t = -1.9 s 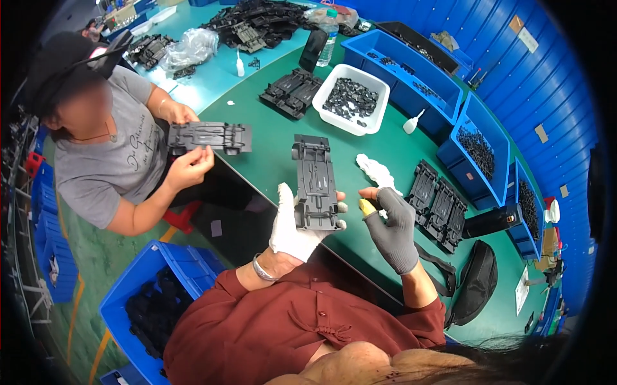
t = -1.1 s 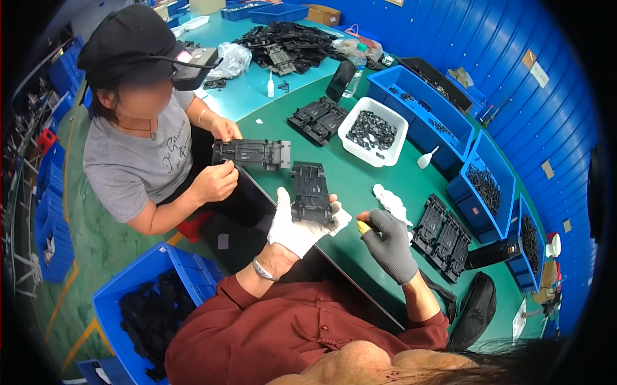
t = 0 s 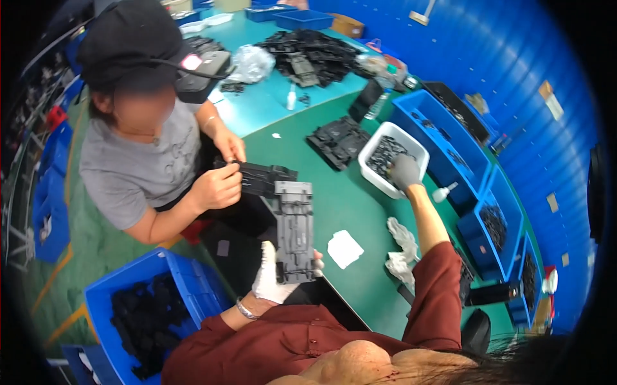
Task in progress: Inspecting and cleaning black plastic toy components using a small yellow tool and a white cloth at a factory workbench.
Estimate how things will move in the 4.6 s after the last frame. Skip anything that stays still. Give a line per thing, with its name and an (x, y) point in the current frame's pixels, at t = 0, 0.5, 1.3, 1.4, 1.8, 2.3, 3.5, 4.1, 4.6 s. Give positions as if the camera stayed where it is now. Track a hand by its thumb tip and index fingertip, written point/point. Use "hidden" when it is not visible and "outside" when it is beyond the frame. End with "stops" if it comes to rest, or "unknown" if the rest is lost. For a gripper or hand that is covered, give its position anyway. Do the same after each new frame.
black plastic toy car chassis: (294, 232) (297, 232) (315, 236) (329, 234) (348, 240) (350, 243) (355, 246) (348, 243) (347, 229)
small black plastic part: hidden (394, 167) (394, 209) (391, 222) (376, 250) (370, 254) (371, 259) (372, 257) (377, 262)
left hand: (259, 238)/(310, 248) (261, 238)/(311, 244) (279, 236)/(329, 249) (292, 233)/(343, 246) (318, 239)/(363, 246) (321, 244)/(366, 251) (333, 257)/(364, 258) (321, 240)/(363, 248) (321, 217)/(367, 231)
right hand: (392, 168)/(393, 170) (398, 167)/(396, 165) (401, 206)/(395, 198) (397, 221)/(396, 217) (384, 252)/(379, 248) (373, 262)/(376, 252) (376, 263)/(377, 257) (381, 264)/(380, 259) (383, 264)/(382, 262)

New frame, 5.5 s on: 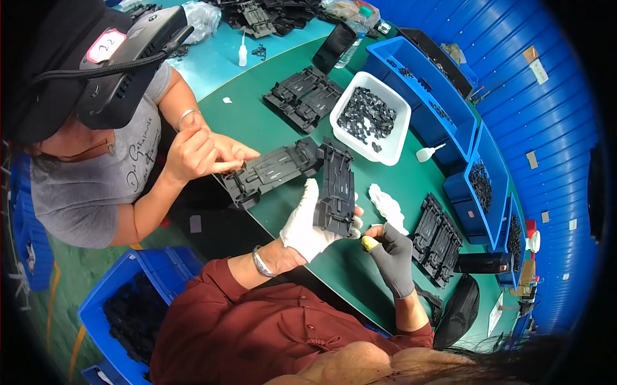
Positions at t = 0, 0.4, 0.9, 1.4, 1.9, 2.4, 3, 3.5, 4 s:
black plastic toy car chassis: (336, 189) (336, 188) (340, 189) (341, 194) (316, 188) (267, 212) (295, 235) stops
left hand: (306, 179)/(354, 194) (305, 180)/(353, 194) (299, 187)/(348, 205) (291, 199)/(348, 219) (269, 197)/(330, 205) (230, 229)/(290, 227) (258, 253)/(309, 248) (268, 253)/(314, 250) (266, 248)/(313, 245)
right hand: (366, 241)/(365, 238) (362, 243)/(363, 239) (361, 246)/(361, 239) (361, 249)/(361, 240) (367, 243)/(366, 233) (357, 238)/(354, 230) (353, 236)/(355, 230) (358, 244)/(355, 236) (357, 252)/(353, 245)

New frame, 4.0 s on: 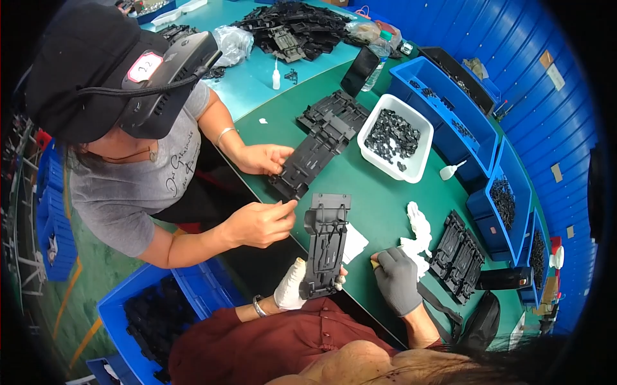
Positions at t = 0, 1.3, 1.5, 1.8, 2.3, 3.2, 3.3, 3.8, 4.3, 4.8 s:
black plastic toy car chassis: (326, 245) (334, 248) (335, 250) (332, 249) (321, 253) (300, 252) (299, 250) (308, 249) (311, 248) (314, 249)
left hand: (295, 257)/(340, 259) (305, 260)/(345, 258) (303, 263)/(345, 258) (298, 265)/(345, 260) (286, 274)/(338, 268) (271, 276)/(323, 265) (271, 276)/(322, 262) (282, 270)/(325, 258) stops
right hand: (381, 266)/(377, 260) (375, 265)/(375, 258) (376, 265)/(375, 257) (377, 265)/(377, 258) (377, 232)/(376, 227) (375, 247)/(374, 242) (373, 248)/(372, 243) (364, 251)/(361, 243) (362, 258)/(356, 246) (360, 262)/(353, 251)

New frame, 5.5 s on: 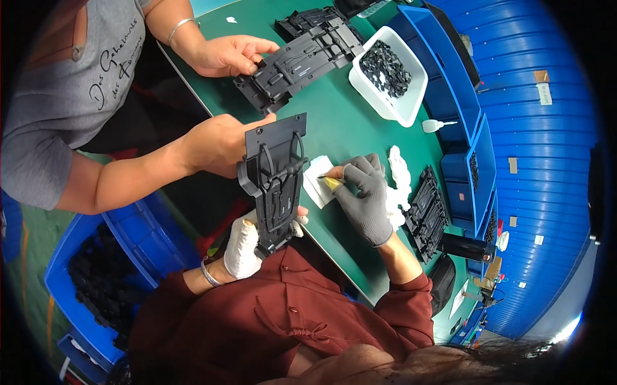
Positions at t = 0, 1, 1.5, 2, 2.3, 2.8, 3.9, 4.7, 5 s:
black plastic toy car chassis: (277, 186) (274, 185) (275, 186) (269, 187) (271, 187) (273, 188) (286, 178) (311, 170) (324, 177)
small black plastic part: (321, 178) (322, 176) (329, 175) (337, 174) (338, 176) (340, 178) hidden (359, 223) (365, 233)
left hand: (241, 220)/(294, 201) (241, 218)/(293, 202) (242, 215)/(292, 205) (239, 214)/(290, 203) (240, 215)/(292, 204) (241, 215)/(293, 204) (246, 204)/(302, 193) (252, 182)/(328, 183) (265, 184)/(338, 191)
right hand: (337, 186)/(332, 178) (336, 188)/(330, 176) (332, 188)/(331, 179) (349, 184)/(347, 177) (360, 184)/(356, 180) (349, 181)/(352, 179) (350, 202)/(355, 194) (356, 235)/(370, 228) (360, 238)/(376, 241)

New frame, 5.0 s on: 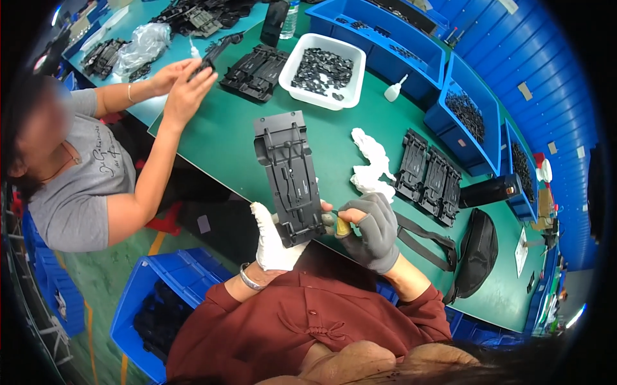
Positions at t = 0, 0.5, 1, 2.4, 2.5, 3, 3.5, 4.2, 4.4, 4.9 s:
black plastic toy car chassis: (290, 179) (289, 185) (296, 191) (305, 187) (306, 187) (304, 187) (305, 189) stops
small black plastic part: (335, 212) (344, 210) (340, 223) (342, 216) (340, 216) (336, 224) stops
left hand: (244, 200)/(311, 187) (245, 205)/(315, 194) (257, 210)/(322, 199) (273, 203)/(332, 197) (273, 203)/(332, 197) (271, 206)/(329, 195) (271, 209)/(332, 200) stops
right hand: (337, 218)/(344, 214) (337, 221)/(350, 216) (339, 224)/(350, 215) (349, 222)/(350, 213) (349, 223)/(349, 213) (347, 230)/(344, 219) (346, 234)/(345, 222) stops

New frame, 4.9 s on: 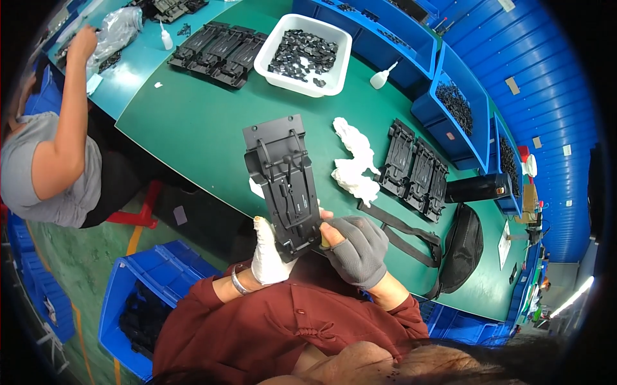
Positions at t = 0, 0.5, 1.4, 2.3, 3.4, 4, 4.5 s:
black plastic toy car chassis: (285, 188) (289, 188) (301, 192) (308, 192) (303, 188) (309, 191) (315, 191)
small black plastic part: (318, 227) (319, 227) (323, 230) (323, 231) (325, 231) (330, 234) (329, 229)
left hand: (248, 214)/(315, 199) (252, 217)/(315, 201) (264, 219)/(322, 206) (268, 215)/(320, 207) (264, 206)/(325, 200) (267, 209)/(329, 207) (277, 207)/(321, 202)
right hand: (329, 239)/(325, 226) (330, 240)/(325, 226) (330, 242)/(328, 227) (332, 240)/(329, 225) (335, 240)/(332, 228) (337, 244)/(337, 229) (340, 236)/(341, 226)

